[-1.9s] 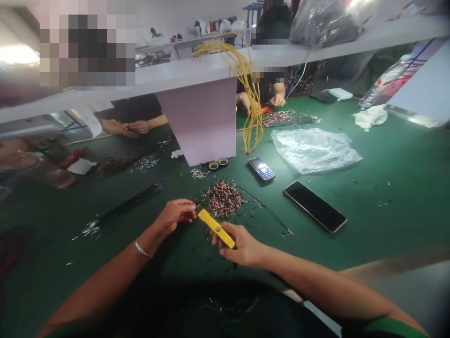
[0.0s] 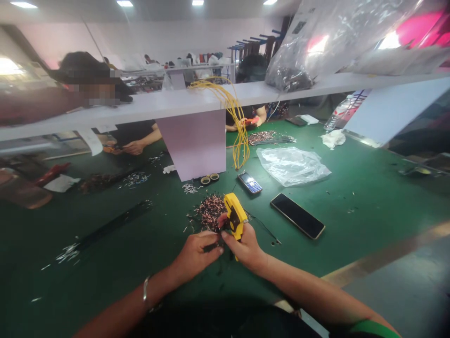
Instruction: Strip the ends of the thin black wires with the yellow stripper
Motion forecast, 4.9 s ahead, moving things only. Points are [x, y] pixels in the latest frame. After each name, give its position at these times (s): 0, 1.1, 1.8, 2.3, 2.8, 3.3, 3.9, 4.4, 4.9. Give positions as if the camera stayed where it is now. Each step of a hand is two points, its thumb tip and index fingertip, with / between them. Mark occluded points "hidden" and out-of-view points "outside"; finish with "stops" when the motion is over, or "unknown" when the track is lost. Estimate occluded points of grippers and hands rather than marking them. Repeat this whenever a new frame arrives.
yellow and black wire stripper: [235, 219] [230, 212] [226, 217] [229, 218] [219, 222] [196, 211] [165, 198] [161, 195] [156, 194]
short black wire piece: hidden hidden hidden hidden hidden hidden [151, 222] [148, 221] [142, 219]
left hand: [223, 249]/[228, 245] [225, 261]/[227, 231] [217, 259]/[220, 223] [219, 261]/[220, 222] [219, 266]/[217, 218] [195, 247]/[201, 211] [170, 234]/[175, 209] [164, 234]/[172, 209] [162, 232]/[167, 206]
right hand: [223, 233]/[222, 222] [216, 220]/[215, 215] [217, 223]/[219, 221] [221, 224]/[223, 223] [220, 232]/[217, 225] [222, 220]/[219, 219] [236, 231]/[236, 234] [222, 218]/[221, 217] [201, 295]/[193, 297]

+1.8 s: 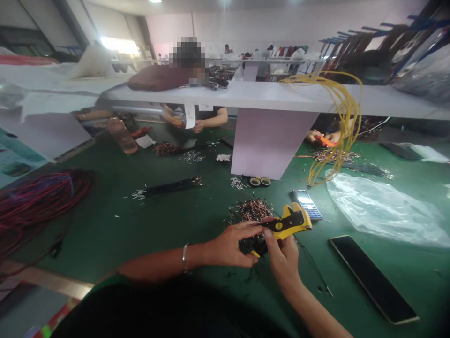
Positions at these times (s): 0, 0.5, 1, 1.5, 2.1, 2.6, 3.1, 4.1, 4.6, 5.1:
yellow and black wire stripper: [279, 227] [280, 230] [267, 227] [251, 207] [233, 183] [233, 180] [228, 177] [233, 182] [236, 183] [237, 186]
left hand: [256, 264]/[270, 230] [256, 266]/[268, 228] [256, 272]/[265, 222] [241, 241]/[253, 209] [229, 219]/[237, 197] [226, 217]/[237, 197] [225, 214]/[233, 191] [228, 216]/[236, 193] [230, 216]/[239, 196] [231, 219]/[241, 202]
right hand: [267, 229]/[267, 227] [270, 231]/[268, 231] [265, 239]/[261, 229] [270, 228]/[267, 225] [278, 245]/[275, 247] [266, 224]/[264, 222] [228, 285]/[220, 281] [236, 221]/[230, 218] [283, 272]/[276, 264] [256, 255]/[249, 249]

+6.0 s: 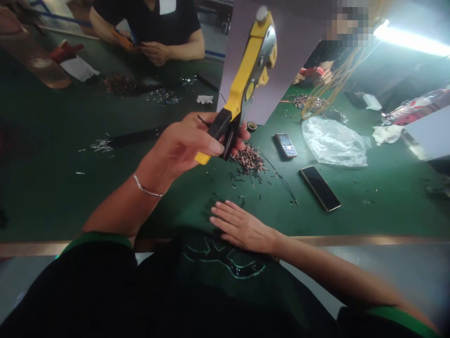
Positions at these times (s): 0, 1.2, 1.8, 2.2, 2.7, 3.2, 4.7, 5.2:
yellow and black wire stripper: [238, 92] [233, 83] [232, 87] [225, 81] [230, 86] [227, 82] [248, 123] [265, 171]
short black wire piece: [204, 121] [199, 115] [200, 118] [194, 113] [200, 116] [197, 113] hidden hidden
left hand: [229, 149]/[243, 136] [222, 142]/[237, 124] [222, 143]/[238, 124] [217, 139]/[234, 118] [218, 141]/[236, 120] [218, 136]/[235, 119] [225, 161]/[252, 142] [246, 195]/[265, 186]
right hand: [227, 232]/[215, 215] [215, 213]/[204, 194] [228, 186]/[225, 164] [244, 184]/[247, 156] [249, 155]/[255, 133] [259, 191]/[263, 173] [251, 158]/[242, 163] [262, 162]/[258, 164]

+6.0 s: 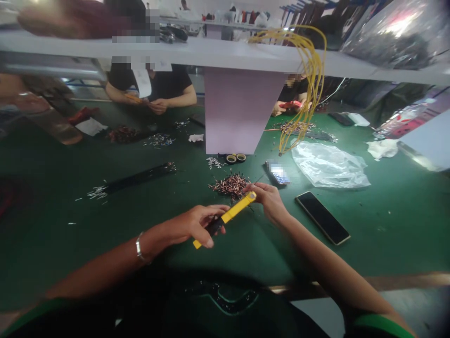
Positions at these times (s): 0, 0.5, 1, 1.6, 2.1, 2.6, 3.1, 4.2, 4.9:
yellow and black wire stripper: [226, 217] [193, 186] [207, 192] [221, 195] [231, 202] [235, 202] [220, 189] [220, 193] [215, 193]
thin black wire: [255, 183] [242, 183] [229, 183] [255, 176] [263, 181] [260, 186] [256, 191] [261, 186] [257, 191]
left hand: [210, 245]/[232, 217] [185, 213]/[202, 195] [194, 215]/[215, 201] [197, 224]/[225, 209] [208, 231]/[237, 215] [213, 231]/[241, 216] [200, 216]/[227, 203] [203, 228]/[228, 205] [216, 226]/[229, 202]
right hand: [248, 186]/[248, 189] [230, 181]/[229, 184] [226, 185]/[226, 189] [249, 186]/[244, 187] [259, 180]/[254, 181] [265, 179]/[261, 179] [263, 185]/[259, 190] [266, 193]/[260, 188] [263, 199]/[254, 195]

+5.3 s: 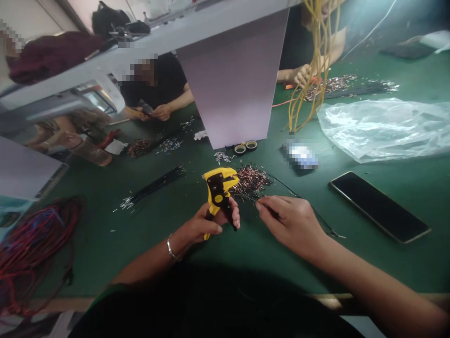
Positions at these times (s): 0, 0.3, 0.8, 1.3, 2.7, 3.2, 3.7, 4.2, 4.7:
yellow and black wire stripper: [218, 198] [220, 200] [226, 205] [229, 207] [223, 201] [223, 199] [223, 196] [229, 204] [227, 202]
thin black wire: [252, 198] [257, 204] [253, 209] [250, 213] [245, 208] [244, 208] [247, 204] [247, 208] [257, 196]
left hand: [224, 233]/[235, 208] [226, 232]/[236, 208] [233, 236]/[243, 213] [235, 236]/[245, 219] [234, 219]/[229, 215] [235, 215]/[228, 215] [230, 221]/[233, 208] [235, 233]/[240, 213] [231, 230]/[239, 212]
right hand: [262, 204]/[259, 212] [264, 208]/[262, 219] [261, 213]/[258, 223] [255, 216]/[256, 227] [248, 211]/[249, 219] [247, 210]/[245, 215] [248, 206]/[248, 212] [248, 210]/[251, 217] [260, 196]/[261, 203]

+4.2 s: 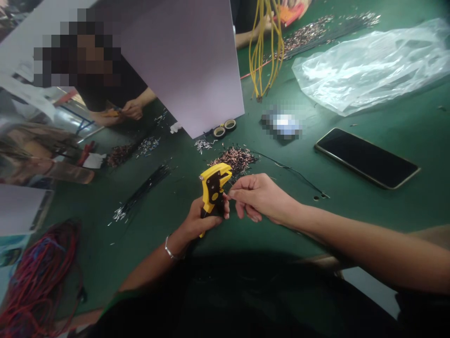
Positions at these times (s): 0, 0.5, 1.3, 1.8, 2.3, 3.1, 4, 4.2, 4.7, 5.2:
yellow and black wire stripper: [213, 194] [209, 193] [208, 197] [208, 197] [205, 194] [188, 183] [194, 181] stops
thin black wire: [228, 194] [236, 179] [236, 180] [235, 180] [234, 178] [235, 179] [229, 200] [230, 198] [235, 183] [235, 179]
left hand: [223, 221]/[226, 200] [218, 220]/[224, 199] [210, 231]/[225, 216] [214, 228]/[223, 217] [218, 221]/[220, 213] [203, 210]/[208, 198] [213, 199]/[210, 190] [210, 198]/[207, 189] [203, 201]/[204, 186] [192, 214]/[210, 192]
right hand: [230, 196]/[233, 203] [240, 179]/[242, 186] [239, 181]/[238, 190] [239, 181]/[237, 188] [239, 177]/[238, 185] [239, 175]/[243, 186] [233, 201]/[234, 210] [233, 200]/[235, 209] [239, 182]/[246, 193] [239, 178]/[245, 190]

